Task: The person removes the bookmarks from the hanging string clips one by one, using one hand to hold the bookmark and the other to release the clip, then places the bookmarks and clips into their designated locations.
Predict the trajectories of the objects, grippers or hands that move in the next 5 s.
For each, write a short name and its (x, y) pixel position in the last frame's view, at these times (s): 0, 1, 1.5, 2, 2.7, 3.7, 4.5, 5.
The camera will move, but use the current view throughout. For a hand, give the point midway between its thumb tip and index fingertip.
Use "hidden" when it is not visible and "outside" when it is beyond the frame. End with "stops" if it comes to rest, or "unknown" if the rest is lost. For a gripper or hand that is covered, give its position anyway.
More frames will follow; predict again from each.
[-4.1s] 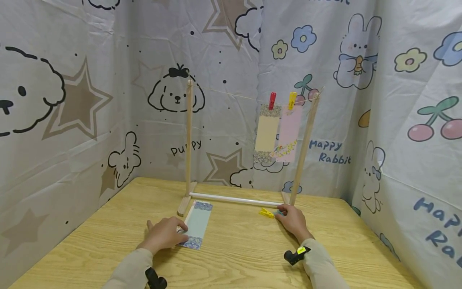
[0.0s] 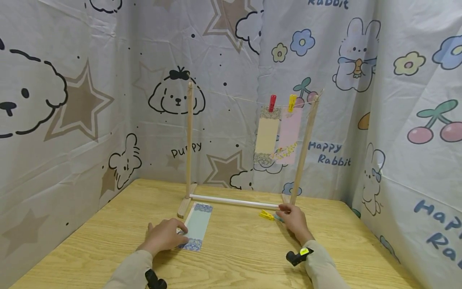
right hand: (276, 206) (284, 186) (286, 183) (285, 182) (291, 179) (296, 162) (294, 156) (293, 156)

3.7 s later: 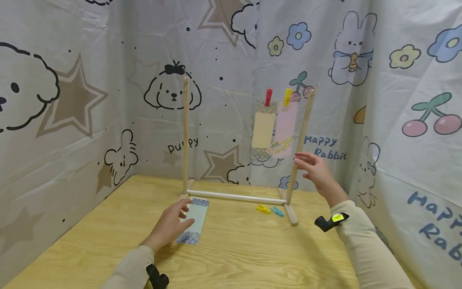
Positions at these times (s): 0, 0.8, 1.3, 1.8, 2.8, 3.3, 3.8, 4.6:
left hand: (195, 209) (208, 198) (214, 188) (217, 185) (222, 183) (225, 180) (232, 175) (243, 164)
right hand: (292, 157) (290, 151) (290, 151) (292, 148) (293, 148) (292, 146) (292, 140) (293, 130)

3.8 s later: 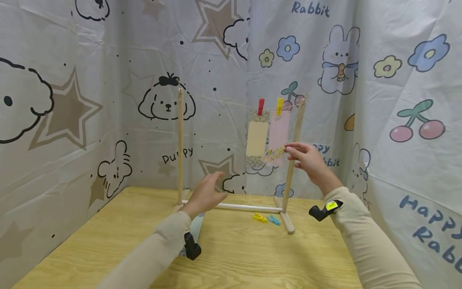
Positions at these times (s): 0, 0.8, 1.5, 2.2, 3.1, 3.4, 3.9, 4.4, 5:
left hand: (227, 182) (238, 171) (242, 167) (244, 162) (248, 160) (249, 159) (249, 165) stops
right hand: (284, 146) (285, 137) (282, 130) (274, 122) (264, 107) (261, 105) (256, 101) (258, 101) (260, 102)

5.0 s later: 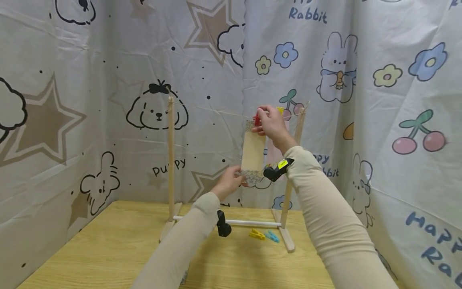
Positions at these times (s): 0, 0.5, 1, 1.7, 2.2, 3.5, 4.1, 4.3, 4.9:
right hand: (257, 110) (257, 112) (259, 112) (261, 114) (265, 113) (274, 114) (270, 115) stops

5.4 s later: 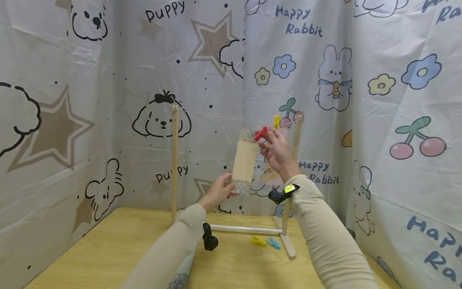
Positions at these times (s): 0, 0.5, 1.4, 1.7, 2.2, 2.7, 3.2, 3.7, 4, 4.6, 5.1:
cream bookmark with floral ends: (245, 161) (243, 164) (234, 167) (232, 168) (230, 170) (230, 174) (226, 176) (223, 179) (221, 180) (218, 184) (215, 189)
red clothespin: (261, 134) (260, 138) (263, 145) (261, 148) (260, 153) (259, 158) (260, 166) (260, 175) (260, 180) (257, 186) (258, 193)
left hand: (236, 179) (236, 183) (227, 184) (223, 185) (222, 188) (222, 192) (219, 195) (215, 197) (213, 198) (212, 203) (209, 208)
right hand: (265, 128) (264, 131) (264, 138) (262, 141) (260, 146) (259, 151) (259, 158) (259, 167) (258, 172) (256, 177) (257, 184)

